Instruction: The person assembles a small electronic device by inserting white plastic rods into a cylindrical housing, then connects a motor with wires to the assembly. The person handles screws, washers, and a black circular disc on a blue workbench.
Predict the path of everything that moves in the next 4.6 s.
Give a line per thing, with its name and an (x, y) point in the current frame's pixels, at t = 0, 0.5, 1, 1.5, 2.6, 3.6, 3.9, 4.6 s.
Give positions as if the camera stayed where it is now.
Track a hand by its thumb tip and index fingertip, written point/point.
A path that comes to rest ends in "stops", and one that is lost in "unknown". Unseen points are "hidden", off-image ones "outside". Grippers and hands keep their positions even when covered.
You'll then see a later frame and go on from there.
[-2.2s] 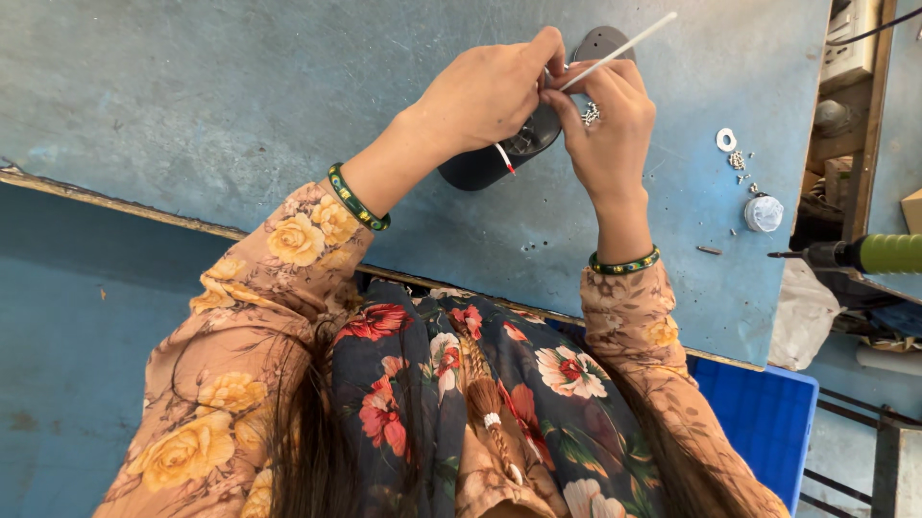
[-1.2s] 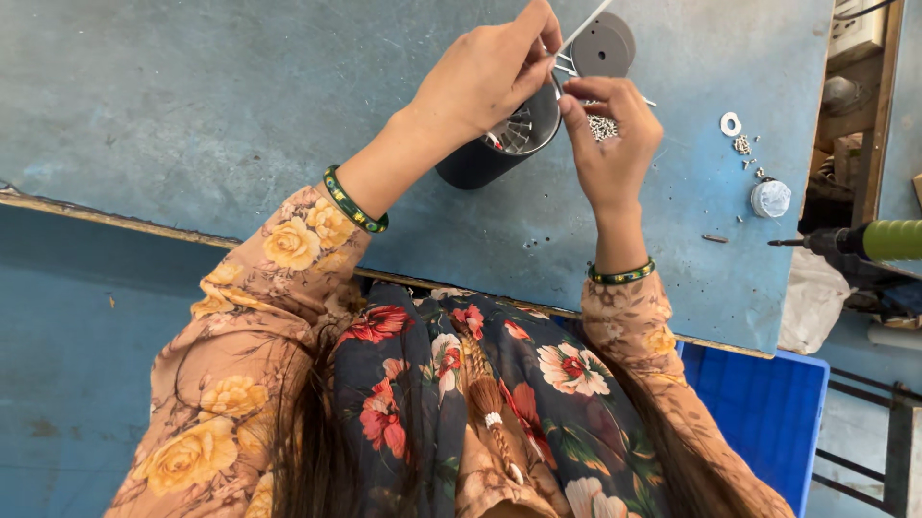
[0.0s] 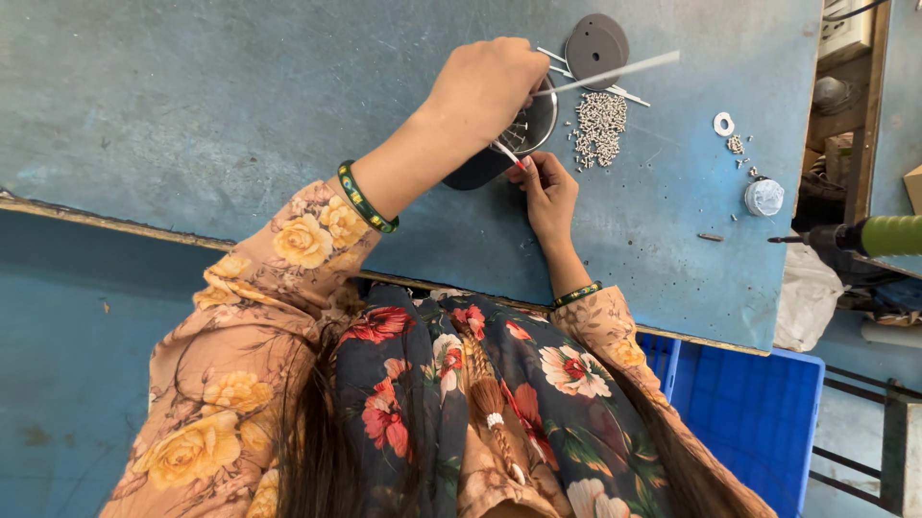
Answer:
black cylindrical housing: (504, 140) (504, 140) (504, 140) (504, 140) (504, 140) (504, 140) (514, 133) (437, 116)
long white plastic sleeve: (606, 75) (594, 77) (581, 79) (561, 83) (576, 108) (579, 103) (571, 103) (463, 59)
left hand: (528, 90)/(523, 84) (511, 96)/(511, 94) (528, 112)/(523, 101) (511, 110)/(509, 95) (555, 120)/(544, 99) (466, 140)/(442, 66) (499, 213)/(457, 99) (457, 187)/(367, 82)
right hand: (525, 157)/(519, 161) (521, 162)/(513, 166) (514, 166)/(509, 168) (512, 168)/(509, 170) (607, 82)/(611, 91) (553, 177)/(549, 166) (530, 181)/(530, 171) (561, 114)/(555, 113)

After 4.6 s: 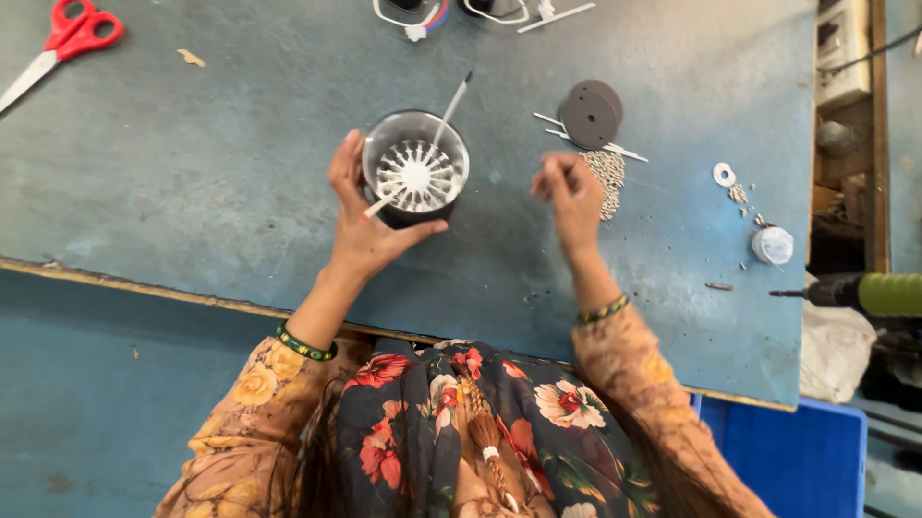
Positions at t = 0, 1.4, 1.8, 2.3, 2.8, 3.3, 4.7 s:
long white plastic sleeve: (448, 115) (443, 145) stops
round black motor with wires: hidden hidden (480, 270) (473, 260) (466, 255) stops
left hand: (445, 233)/(356, 140) (362, 209)/(353, 174) (395, 215)/(384, 190) (394, 204)/(417, 186) (449, 220)/(452, 205) (467, 225)/(455, 218) (497, 121)/(472, 99)

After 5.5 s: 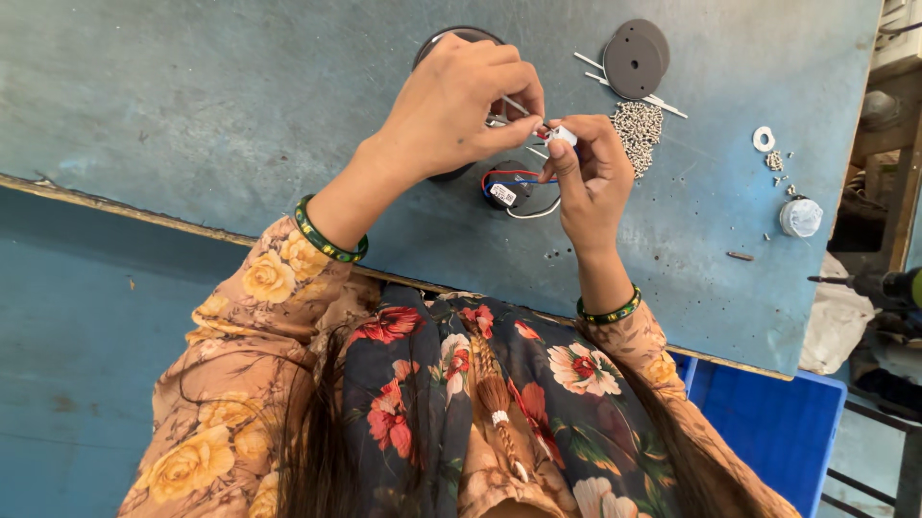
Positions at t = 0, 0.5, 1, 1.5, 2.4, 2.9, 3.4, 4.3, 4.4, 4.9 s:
long white plastic sleeve: (517, 107) (513, 108) (520, 96) (526, 80) hidden hidden hidden hidden hidden hidden
round black motor with wires: (507, 186) (505, 183) (503, 184) (507, 185) (735, 267) (696, 179) (683, 166) (538, 203) (544, 199) (560, 179)
left hand: (534, 122)/(521, 109) (531, 125)/(520, 106) (531, 106)/(522, 90) (487, 59)/(484, 40) (675, 210)/(664, 176) (620, 215)/(590, 203) (592, 214)/(563, 201) (593, 200)/(584, 167) (585, 170)/(575, 144) (544, 133)/(558, 110)
right hand: (556, 141)/(557, 129) (542, 123)/(545, 123) (575, 129)/(557, 102) (506, 223)/(532, 174) (826, 288)/(727, 220) (750, 193)/(685, 143) (765, 190)/(692, 135) (611, 185)/(533, 160) (630, 193)/(547, 153) (647, 193)/(574, 108)

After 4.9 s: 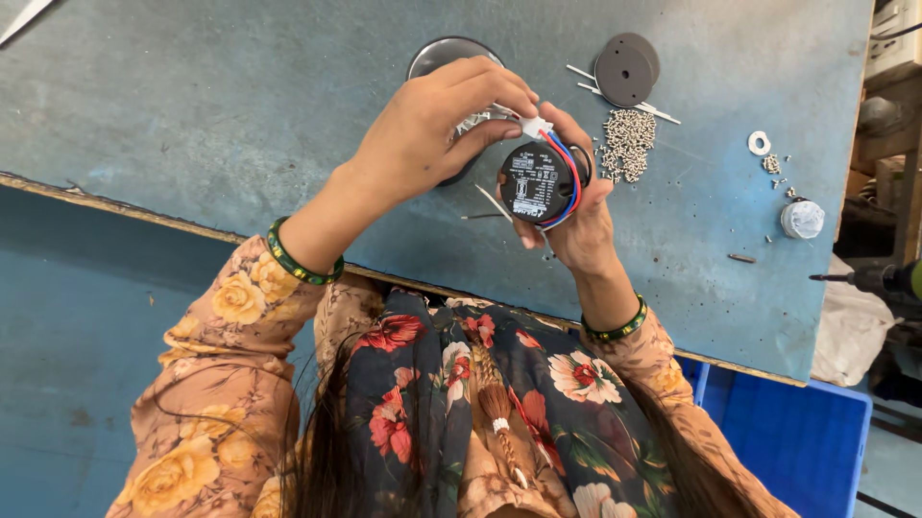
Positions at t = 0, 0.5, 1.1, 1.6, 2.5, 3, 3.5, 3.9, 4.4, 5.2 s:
round black motor with wires: (540, 180) (533, 129) (509, 94) (472, 77) (467, 117) (442, 102) (441, 103) (449, 110) (448, 107) (481, 100)
left hand: (515, 130)/(526, 105) (514, 174)/(522, 62) (505, 146)/(493, 24) (479, 120)/(472, 16) (451, 146)/(461, 76) (451, 129)/(477, 77) (455, 134)/(478, 78) (464, 142)/(483, 85) (466, 135)/(479, 80) (490, 127)/(507, 69)
right hand: (616, 185)/(548, 109) (509, 181)/(557, 75) (480, 156)/(514, 34) (478, 113)/(495, 30) (528, 138)/(499, 114) (489, 162)/(491, 118) (689, 129)/(729, 143) (739, 74)/(810, 82) (734, 96)/(762, 86) (636, 119)/(641, 106)

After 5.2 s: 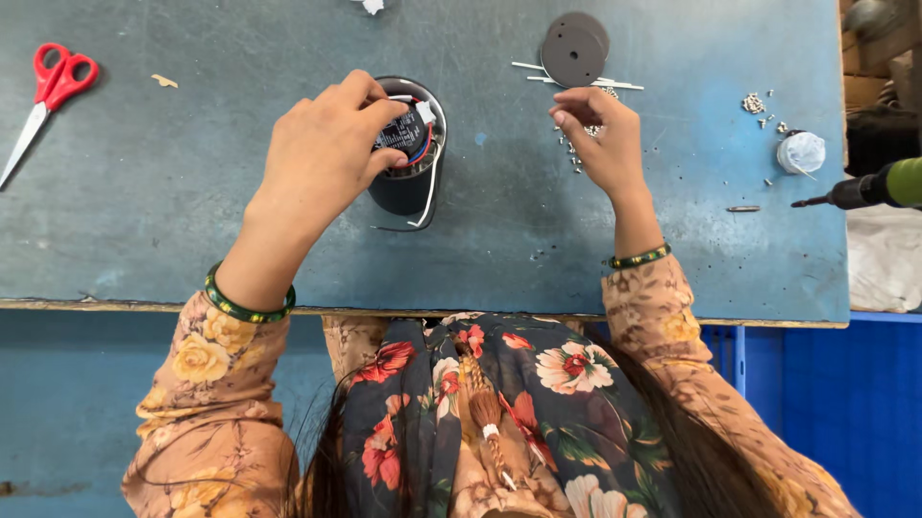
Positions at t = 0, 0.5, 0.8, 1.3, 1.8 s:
black cylindrical housing: (403, 148) (408, 149) (409, 148) (408, 144) (417, 135)
round black motor with wires: (402, 134) (412, 136) (421, 135) (413, 130) (416, 120)
left hand: (405, 162)/(402, 107) (410, 160)/(422, 105) (411, 160)/(427, 98) (409, 149)/(414, 102) (402, 186)/(440, 159)
right hand: (558, 111)/(559, 97) (555, 117)/(557, 104) (556, 127)/(560, 115) (564, 112)/(571, 96) (559, 67)/(599, 4)

